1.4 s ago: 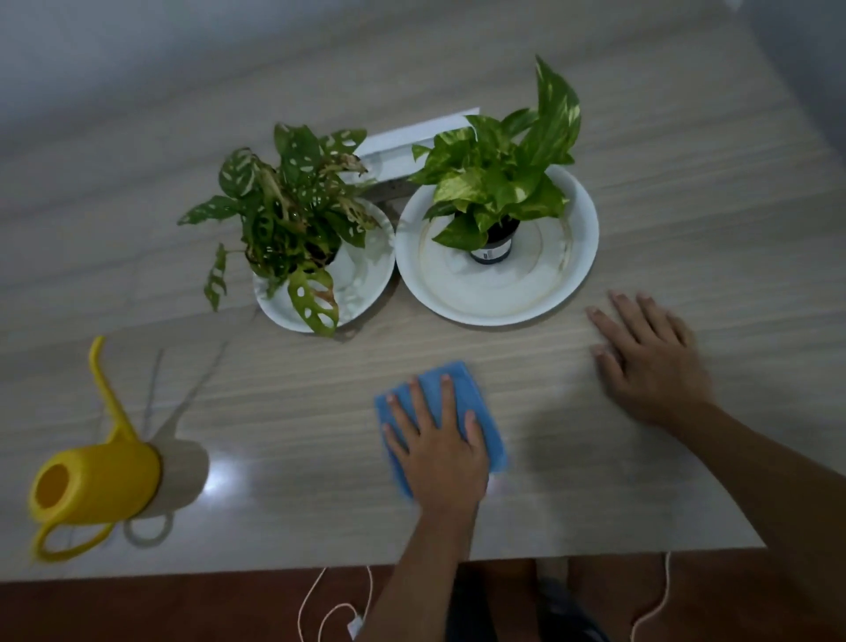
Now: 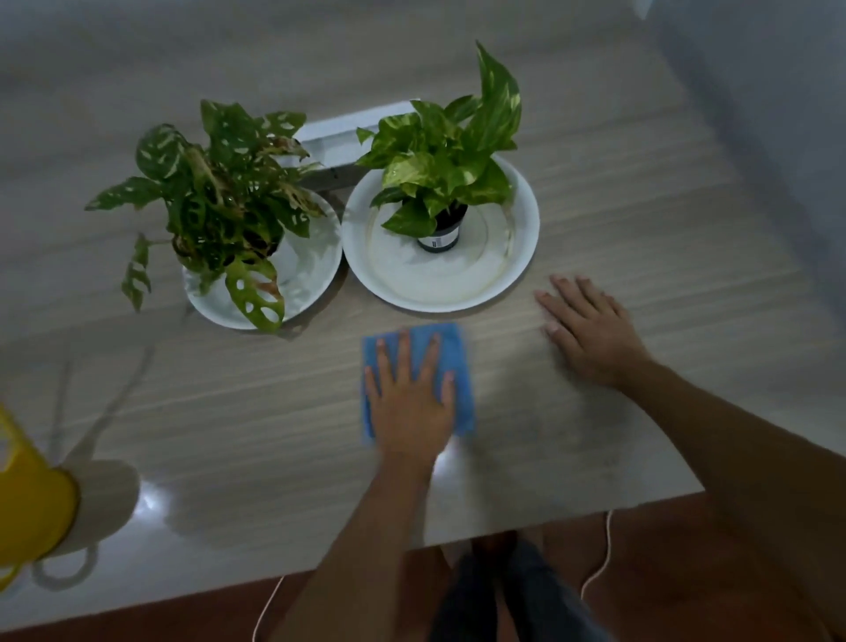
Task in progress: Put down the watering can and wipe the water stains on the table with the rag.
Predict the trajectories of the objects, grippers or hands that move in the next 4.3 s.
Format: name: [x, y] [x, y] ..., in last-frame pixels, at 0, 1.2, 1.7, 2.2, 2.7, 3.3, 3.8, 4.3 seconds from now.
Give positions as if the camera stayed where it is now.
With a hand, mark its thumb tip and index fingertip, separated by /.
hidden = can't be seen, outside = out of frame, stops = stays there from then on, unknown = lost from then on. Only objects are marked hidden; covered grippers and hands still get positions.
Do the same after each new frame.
blue cleaning rag: [418, 383] [593, 381] [571, 337] [587, 305] [595, 318] [625, 400] [472, 366] [356, 450]
left hand: [445, 377]/[427, 340] [618, 369]/[594, 329] [597, 334]/[574, 297] [620, 307]/[598, 269] [621, 307]/[599, 270] [657, 400]/[655, 353] [492, 361]/[472, 325] [376, 421]/[337, 395]
right hand: [551, 324]/[543, 292] [638, 259]/[626, 238] [659, 235]/[650, 207] [674, 187]/[664, 166] [683, 171]/[668, 152] [687, 197]/[675, 175] [596, 317]/[589, 282] [597, 313]/[591, 278]

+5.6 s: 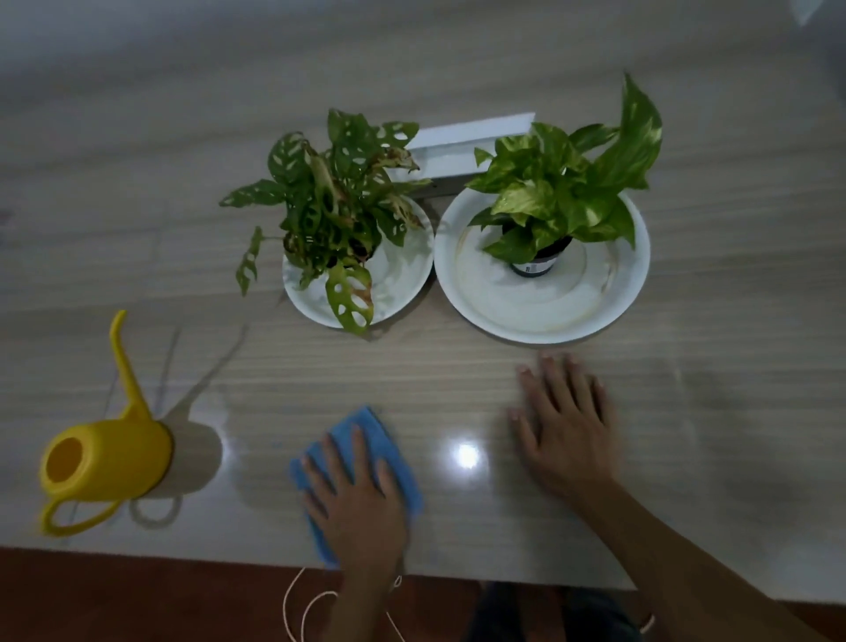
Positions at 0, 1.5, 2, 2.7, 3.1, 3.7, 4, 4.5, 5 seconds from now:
blue cleaning rag: [356, 483] [243, 393] [319, 428] [402, 408] [441, 406] [481, 521] [472, 444] [543, 511] [516, 492]
left hand: [378, 462]/[347, 428] [266, 384]/[252, 354] [342, 414]/[322, 381] [426, 405]/[412, 366] [461, 403]/[448, 365] [513, 505]/[488, 452] [499, 433]/[475, 394] [554, 478]/[528, 433] [552, 478]/[526, 436]
right hand: [520, 414]/[529, 368] [398, 405]/[411, 363] [486, 396]/[500, 362] [560, 397]/[567, 360] [607, 397]/[613, 355] [609, 394]/[612, 355] [715, 351]/[711, 318] [727, 342]/[726, 308] [670, 375]/[672, 336]

